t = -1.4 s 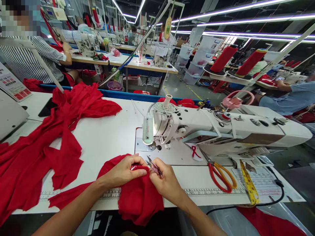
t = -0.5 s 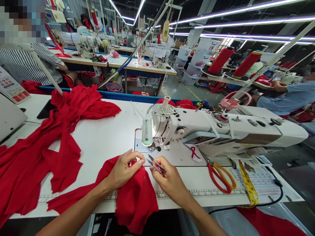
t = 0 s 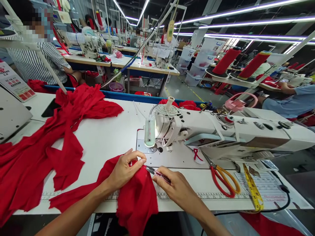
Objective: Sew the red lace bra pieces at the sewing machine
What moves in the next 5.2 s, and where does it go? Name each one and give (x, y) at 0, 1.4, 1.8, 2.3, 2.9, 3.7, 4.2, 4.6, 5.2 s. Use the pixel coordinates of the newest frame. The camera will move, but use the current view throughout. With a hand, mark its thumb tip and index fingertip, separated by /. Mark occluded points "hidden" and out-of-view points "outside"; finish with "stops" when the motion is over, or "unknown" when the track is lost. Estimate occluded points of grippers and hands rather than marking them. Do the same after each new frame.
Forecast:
red lace bra piece: (135, 193) (133, 194) (134, 201) (131, 217) (123, 171) (132, 173) (130, 175) stops
pink thread snips: (157, 173) (167, 155) (177, 158) stops
awl with maroon handle: hidden hidden (161, 206) (159, 234) (153, 168) (163, 177) (160, 174) (157, 186) (157, 165)
left hand: (143, 159)/(143, 164) (143, 153)/(141, 158) (141, 166)/(144, 158) (122, 195)/(130, 197) (130, 148)/(128, 154) (135, 166)/(137, 173) (134, 169)/(136, 176) (131, 169)/(135, 176) (139, 155)/(138, 160)
right hand: (154, 174)/(162, 183) (168, 158)/(170, 154) (155, 189)/(149, 186) (150, 200)/(144, 198) (143, 161)/(140, 167) (154, 167)/(147, 165) (153, 165)/(151, 171) (147, 174)/(143, 168) (149, 162)/(149, 167)

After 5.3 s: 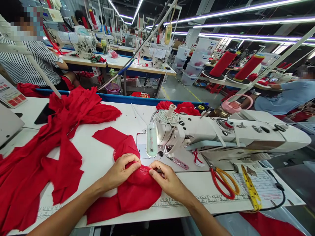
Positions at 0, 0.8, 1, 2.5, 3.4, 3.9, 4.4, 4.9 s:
red lace bra piece: (134, 185) (117, 182) (128, 181) (129, 172) (132, 169) (132, 172) (127, 163) (127, 156)
awl with maroon handle: (160, 172) (154, 164) (159, 169) hidden (163, 169) (165, 163) (164, 167) (166, 171)
left hand: (140, 161)/(139, 168) (136, 152)/(129, 157) (150, 156)/(145, 157) (146, 165)/(149, 163) unknown
right hand: (150, 169)/(150, 174) (137, 164)/(136, 168) (149, 171)/(153, 176) (162, 162)/(153, 157) (164, 161)/(159, 165) (164, 159)/(158, 159) (160, 165)/(157, 168) (152, 159)/(149, 158)

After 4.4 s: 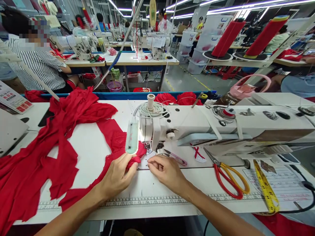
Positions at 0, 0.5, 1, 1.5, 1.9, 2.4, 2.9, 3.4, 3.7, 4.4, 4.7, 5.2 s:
red lace bra piece: (116, 161) (117, 154) (117, 158) (118, 161) (110, 163) (111, 189) (130, 191) (128, 194) (124, 200) stops
awl with maroon handle: (154, 164) (156, 169) (159, 173) (161, 178) (151, 177) (164, 171) (176, 166) (186, 162) stops
left hand: (134, 161)/(136, 164) (134, 160)/(136, 162) (137, 162)/(138, 168) (143, 169)/(144, 163) (124, 174)/(130, 170) (116, 183)/(129, 184) (126, 168)/(131, 173) (127, 170)/(131, 173) (127, 174)/(130, 179) (125, 177)/(132, 181) (128, 175)/(132, 178) (129, 174)/(131, 176)
right hand: (152, 162)/(148, 165) (144, 156)/(140, 155) (153, 155)/(151, 161) (158, 163)/(157, 167) (133, 175)/(136, 178) (140, 198)/(128, 193) (172, 154)/(176, 147) (147, 172)/(141, 172) (144, 175)/(139, 176) (143, 173)/(141, 178) (141, 173)/(139, 177) (141, 177)/(138, 180)

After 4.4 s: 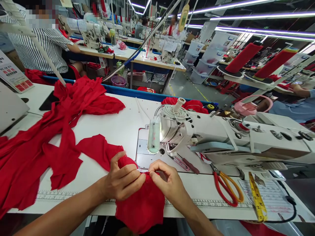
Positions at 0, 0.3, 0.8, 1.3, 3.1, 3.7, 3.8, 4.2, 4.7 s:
red lace bra piece: (137, 200) (137, 199) (137, 198) (138, 195) (59, 117) (118, 156) (118, 155) (120, 154) (121, 151)
left hand: (138, 174)/(143, 179) (139, 172)/(143, 176) (141, 172)/(143, 174) (141, 172)/(142, 175) (92, 159)/(106, 160) (150, 193)/(143, 177) (148, 195)/(145, 175) (146, 187)/(145, 168) (148, 174)/(142, 168)
right hand: (154, 172)/(152, 177) (152, 172)/(151, 176) (152, 176)/(150, 179) (152, 175)/(150, 178) (110, 137)/(99, 137) (154, 159)/(141, 156) (157, 160)/(141, 156) (159, 167)/(145, 164) (164, 168)/(149, 161)

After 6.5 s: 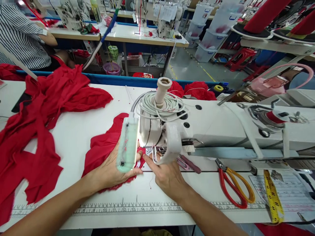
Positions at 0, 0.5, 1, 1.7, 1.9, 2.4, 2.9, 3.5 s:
left hand: (142, 171)/(139, 158) (141, 170)/(143, 162) (139, 158)/(138, 157) (136, 154)/(130, 163) (136, 155)/(134, 163) (136, 157)/(139, 162) (136, 162)/(146, 160) (128, 162)/(142, 158)
right hand: (159, 164)/(143, 155) (160, 167)/(143, 160) (160, 168)/(141, 159) (163, 172)/(143, 162) (161, 172)/(142, 162) (162, 171)/(142, 161) (160, 171)/(143, 162) (153, 162)/(144, 159)

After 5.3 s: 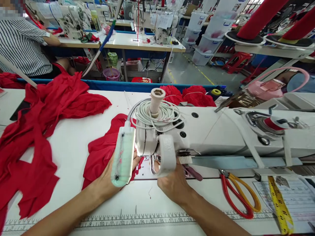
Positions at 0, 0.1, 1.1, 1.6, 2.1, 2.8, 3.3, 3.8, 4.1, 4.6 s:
red lace bra piece: (104, 152) (104, 154) (101, 154) (102, 153) (102, 152) (79, 174) outside (121, 212) (113, 205) (119, 198)
right hand: (161, 166)/(155, 174) (161, 166)/(157, 175) (163, 166)/(155, 162) (166, 157)/(157, 152) (166, 159)/(156, 155) (141, 180)/(126, 177) outside outside outside/(157, 230) (149, 205)/(142, 198)

